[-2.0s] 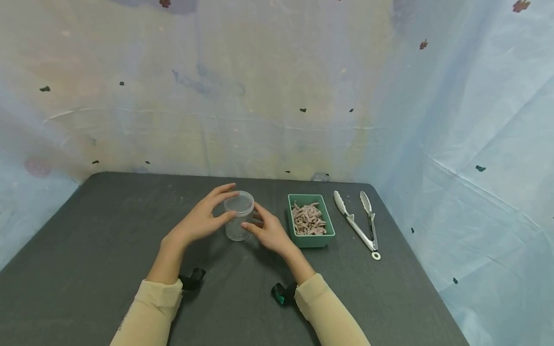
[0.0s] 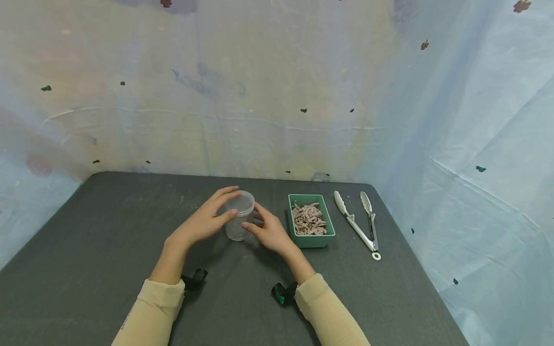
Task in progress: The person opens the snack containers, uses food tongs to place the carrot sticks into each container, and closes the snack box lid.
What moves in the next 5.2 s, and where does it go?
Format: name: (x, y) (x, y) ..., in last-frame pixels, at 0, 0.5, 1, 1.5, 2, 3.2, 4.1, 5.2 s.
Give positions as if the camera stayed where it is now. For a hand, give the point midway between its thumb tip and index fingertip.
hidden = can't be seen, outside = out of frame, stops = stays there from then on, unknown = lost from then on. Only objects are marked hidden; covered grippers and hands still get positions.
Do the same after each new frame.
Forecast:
clear round plastic lid: (240, 202) (239, 202) (239, 202) (239, 202) (239, 201) (240, 200) (215, 188) (201, 221)
left hand: (235, 202) (237, 203) (238, 203) (238, 204) (239, 204) (238, 202) (213, 190) (199, 222)

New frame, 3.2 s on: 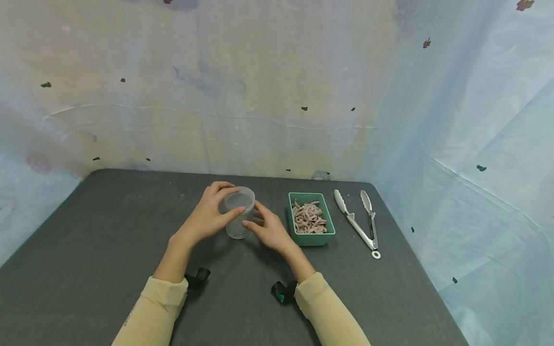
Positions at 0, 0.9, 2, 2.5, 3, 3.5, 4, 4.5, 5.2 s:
clear round plastic lid: (240, 198) (216, 186) (201, 219) (202, 223) (202, 226) hidden hidden hidden hidden
left hand: (238, 201) (213, 188) (199, 220) (199, 225) (209, 203) (228, 194) (233, 200) stops
right hand: (242, 210) (242, 211) (243, 211) (243, 210) (244, 207) (269, 193) (324, 196) (359, 209) (360, 219)

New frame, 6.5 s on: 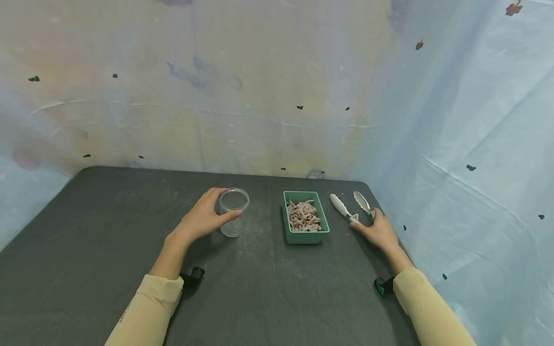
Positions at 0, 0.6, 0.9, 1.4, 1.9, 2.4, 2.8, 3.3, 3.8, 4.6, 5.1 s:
white and metal food tongs: (361, 216) (370, 211) (372, 205) (365, 205) (351, 210) (342, 211) (340, 210) (340, 210) (340, 210) (342, 214) (344, 213)
right hand: (362, 216) (366, 218) (367, 212) (363, 208) (348, 212) (340, 211) (336, 210) (338, 209) (338, 211) (340, 217) (343, 217)

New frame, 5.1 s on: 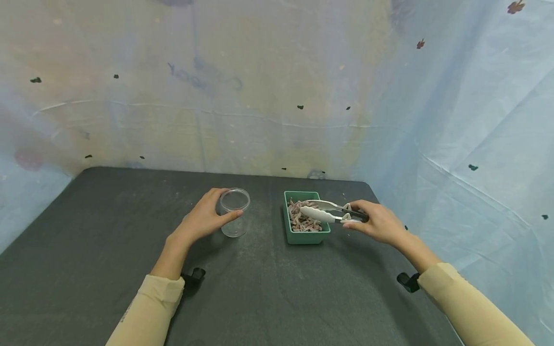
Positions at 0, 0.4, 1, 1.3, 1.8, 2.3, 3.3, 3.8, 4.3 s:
white and metal food tongs: (345, 213) (347, 211) (351, 207) (352, 204) (354, 201) (349, 196) (320, 184) (303, 181) (288, 185)
small bunch of pinkish-brown sticks: (309, 207) (309, 202) (309, 197) (309, 194) (308, 190) (303, 184) (273, 176) (255, 177) (242, 182)
right hand: (344, 217) (347, 215) (350, 211) (351, 210) (351, 206) (348, 201) (320, 188) (301, 186) (287, 189)

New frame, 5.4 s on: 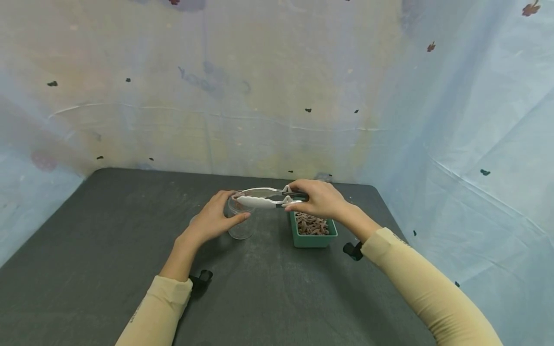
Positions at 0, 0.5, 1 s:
white and metal food tongs: (284, 198) (289, 195) (321, 195)
small bunch of pinkish-brown sticks: (238, 202) (242, 230) (242, 230)
right hand: (283, 199) (288, 197) (320, 199)

